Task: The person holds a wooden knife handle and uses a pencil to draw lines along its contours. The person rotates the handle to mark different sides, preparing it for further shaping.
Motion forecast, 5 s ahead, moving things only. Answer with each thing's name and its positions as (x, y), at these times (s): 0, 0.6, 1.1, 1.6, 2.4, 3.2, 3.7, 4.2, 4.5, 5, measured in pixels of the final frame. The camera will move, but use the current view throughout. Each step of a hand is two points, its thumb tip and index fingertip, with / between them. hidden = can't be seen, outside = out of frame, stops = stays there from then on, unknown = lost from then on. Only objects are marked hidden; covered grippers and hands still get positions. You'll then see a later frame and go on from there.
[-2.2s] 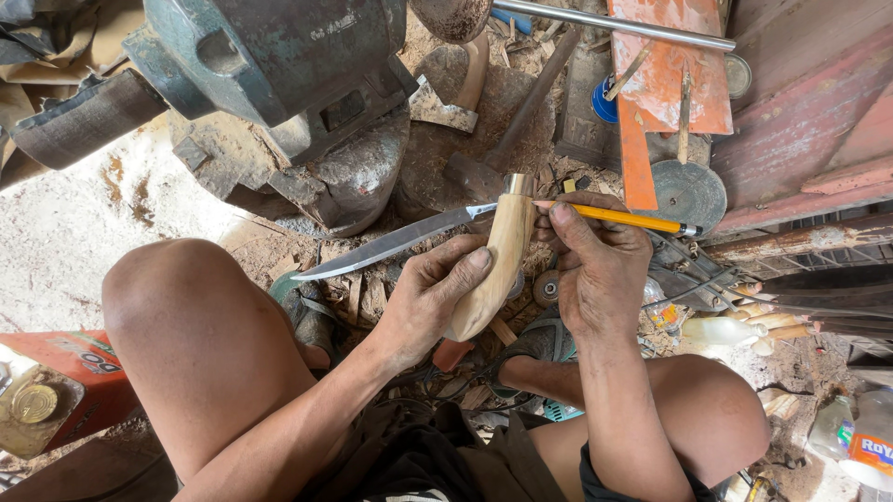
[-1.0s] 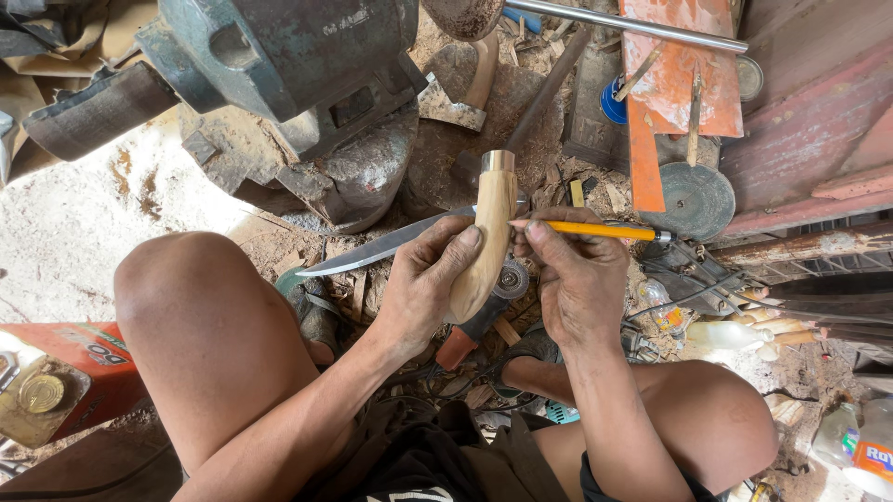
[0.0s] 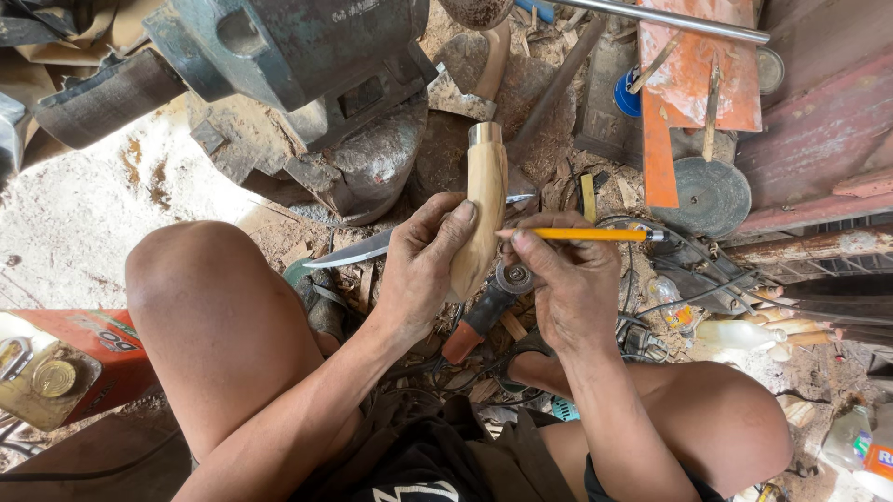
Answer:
wooden knife handle with metal ferrule: (484, 211) (470, 193) (455, 187) (451, 182) (465, 205) (459, 190) (463, 194) (468, 216) (463, 219) (454, 224)
yellow pencil: (580, 234) (559, 248) (542, 256) (534, 259) (624, 229) (562, 259) (567, 251) (606, 241) (591, 244) (583, 243)
left hand: (468, 212)/(487, 208) (453, 193)/(470, 191) (438, 185)/(455, 184) (432, 182)/(451, 184) (438, 188)/(471, 194) (443, 188)/(461, 189) (447, 194)/(463, 192) (444, 192)/(472, 193) (434, 194)/(468, 196) (421, 200)/(457, 204)
right hand: (522, 238)/(526, 225) (500, 256)/(504, 243) (484, 268)/(488, 253) (485, 273)/(487, 258) (568, 226)/(575, 211) (501, 269)/(507, 252) (504, 262)/(510, 246) (550, 244)/(554, 228) (534, 249)/(537, 231) (527, 249)/(528, 233)

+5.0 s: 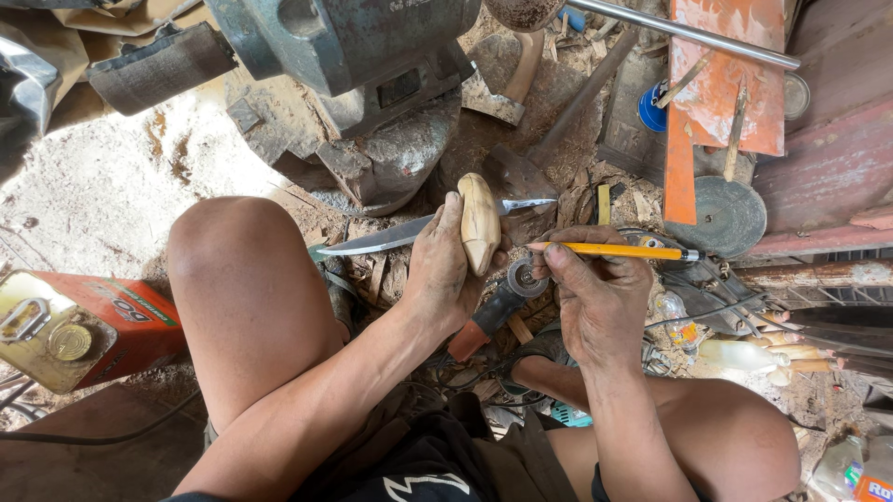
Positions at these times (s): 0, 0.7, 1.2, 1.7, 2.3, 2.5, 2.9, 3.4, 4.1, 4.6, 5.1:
wooden knife handle with metal ferrule: (480, 223) (499, 203) (501, 197) (521, 214) (542, 248) (547, 259) (539, 244) (499, 198) (545, 243) (504, 201) (502, 193)
yellow pencil: (613, 251) (601, 257) (600, 257) (624, 247) (666, 235) (680, 232) (712, 233) (651, 231) (690, 226) (614, 248) (590, 257)
left hand: (449, 196)/(484, 203) (484, 190)/(503, 187) (487, 195)/(497, 182) (501, 218)/(517, 197) (522, 253)/(535, 226) (525, 265)/(538, 244) (535, 265)/(522, 202) (476, 200)/(459, 162) (520, 259)/(528, 233) (469, 175)/(517, 202) (466, 168)/(514, 187)
right hand: (555, 253)/(558, 237) (538, 264)/(542, 251) (533, 263)/(538, 249) (558, 249)/(564, 235) (599, 231)/(607, 216) (613, 224)/(622, 211) (649, 220)/(656, 209) (610, 221)/(609, 210) (654, 207)/(652, 199) (564, 249)/(569, 234) (534, 264)/(540, 247)

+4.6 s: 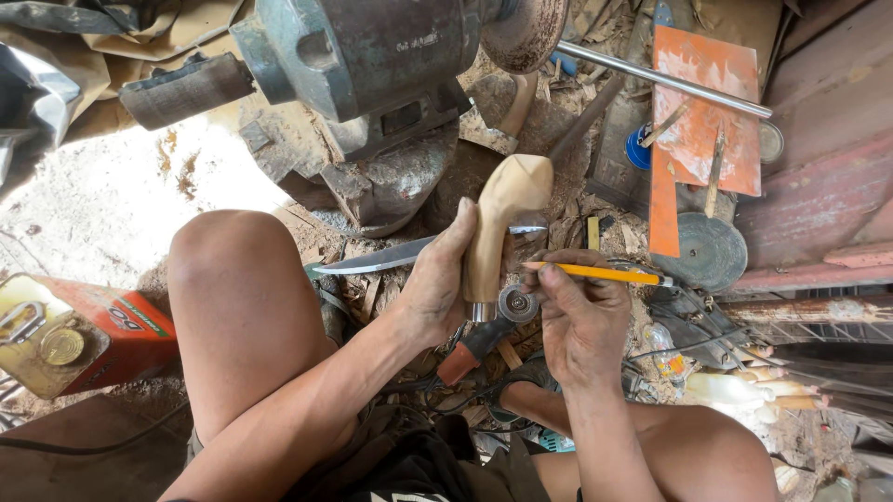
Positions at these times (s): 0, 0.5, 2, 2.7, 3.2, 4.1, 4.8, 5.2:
wooden knife handle with metal ferrule: (495, 226) (494, 218) (489, 223) (491, 230) (495, 239) (502, 258) (509, 261) (510, 262)
yellow pencil: (597, 273) (575, 282) (567, 282) (569, 276) (575, 272) (595, 266) (597, 268) (611, 273)
left hand: (464, 200)/(508, 227) (461, 194)/(506, 214) (466, 201)/(498, 216) (470, 207)/(495, 214) (473, 214)/(496, 223) (484, 235)/(511, 231) (489, 244)/(514, 238) (487, 246)/(515, 239)
right hand: (550, 273)/(555, 259) (522, 286)/(528, 270) (513, 290)/(517, 276) (514, 281)/(520, 267) (521, 274)/(527, 261) (543, 255)/(549, 244) (557, 253)/(559, 245) (564, 254)/(569, 243)

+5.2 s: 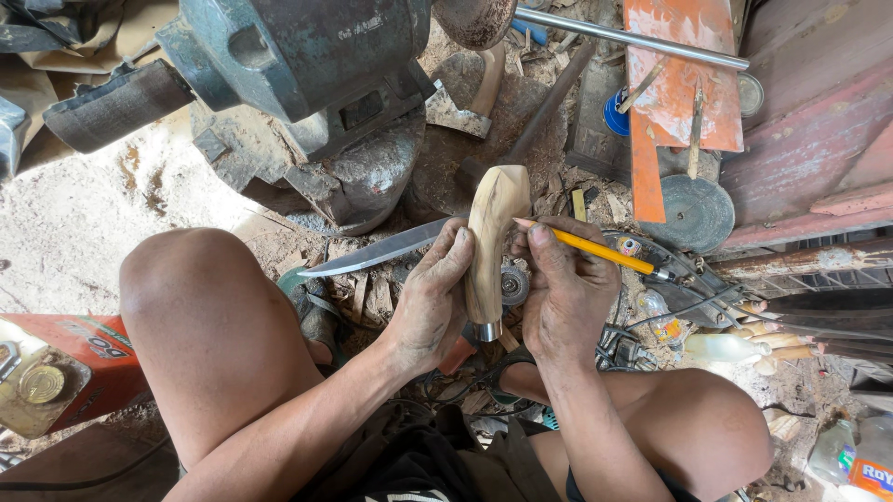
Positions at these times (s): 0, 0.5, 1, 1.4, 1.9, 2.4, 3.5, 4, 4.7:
yellow pencil: (590, 248) (579, 250) (585, 249) (584, 251) (588, 254) (592, 259) (585, 252) (625, 252) (621, 244)
left hand: (461, 233)/(490, 223) (461, 232)/(490, 223) (465, 238)/(493, 227) (464, 240)/(491, 227) (467, 241)/(492, 227) (468, 239)/(496, 228) (468, 240)/(494, 230) (464, 231)/(484, 214) (452, 224)/(475, 200)
right hand: (541, 233)/(545, 221) (527, 240)/(534, 228) (534, 235)/(537, 223) (530, 237)/(535, 227) (536, 235)/(539, 225) (549, 237)/(552, 227) (532, 238)/(539, 229) (582, 230)/(584, 220) (573, 228)/(576, 220)

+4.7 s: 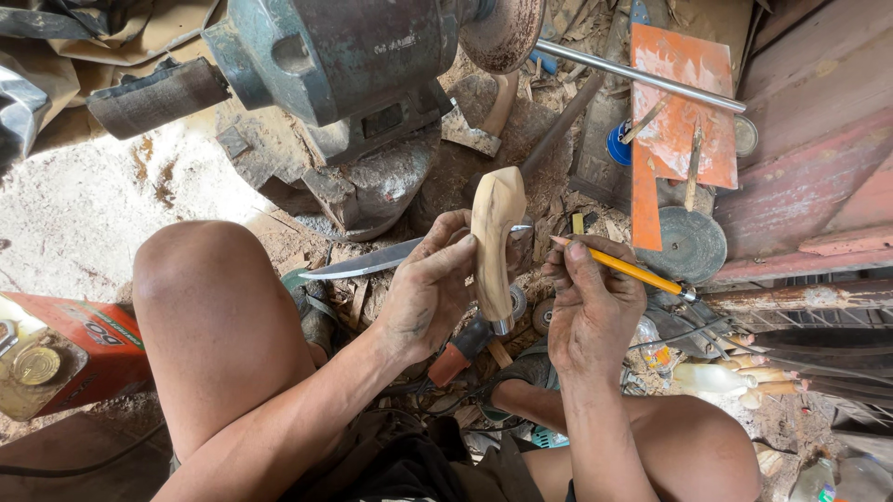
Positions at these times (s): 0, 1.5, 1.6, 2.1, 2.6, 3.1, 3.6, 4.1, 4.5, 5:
wooden knife handle with metal ferrule: (491, 245) (479, 285) stops
yellow pencil: (624, 268) (585, 261) (583, 263) (581, 267) (579, 268) stops
left hand: (465, 237)/(487, 216) (436, 219)/(510, 261) (436, 218)/(509, 262) (436, 216)/(508, 267) (436, 219)/(506, 264) (437, 219)/(511, 264) (437, 219)/(511, 263) (435, 219)/(503, 261) stops
right hand: (579, 249)/(582, 242) (530, 261)/(528, 251) (528, 262)/(527, 252) (523, 263)/(523, 253) (523, 265)/(522, 257) (523, 262)/(525, 254) (522, 263)/(523, 252) (523, 264)/(524, 256) (523, 269)/(523, 261) (518, 276)/(519, 269)

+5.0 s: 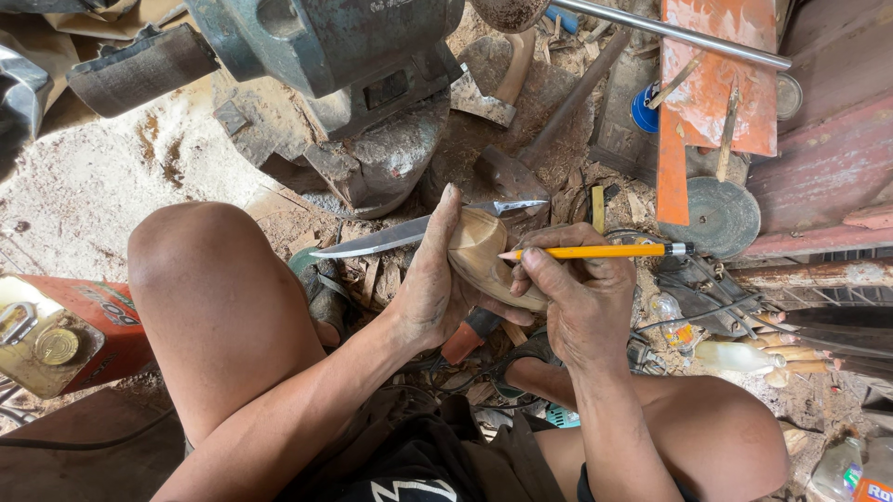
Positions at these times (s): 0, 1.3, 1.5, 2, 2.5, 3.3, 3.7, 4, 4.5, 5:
wooden knife handle with metal ferrule: (487, 265) (486, 265) (487, 265) (489, 265) (490, 264) (487, 257) (488, 259) (487, 256) (487, 256) (508, 269)
yellow pencil: (596, 252) (593, 251) (595, 248) (600, 245) (618, 245) (604, 258) (601, 259) (601, 255) (596, 260) (652, 244)
left hand: (442, 194)/(516, 241) (443, 192)/(518, 243) (443, 196)/(517, 240) (447, 195)/(525, 246) (448, 194)/(531, 239) (454, 202)/(513, 225) (454, 203)/(514, 225) (454, 201)/(511, 220) (452, 201)/(511, 219) (485, 210)/(515, 209)
right hand: (532, 255)/(533, 248) (528, 258)/(531, 251) (532, 252)/(533, 246) (545, 239)/(545, 230) (565, 234)/(566, 225) (537, 244)/(543, 232) (535, 247)/(540, 236) (536, 245)/(541, 232) (536, 253)/(540, 241) (600, 229)/(606, 217)

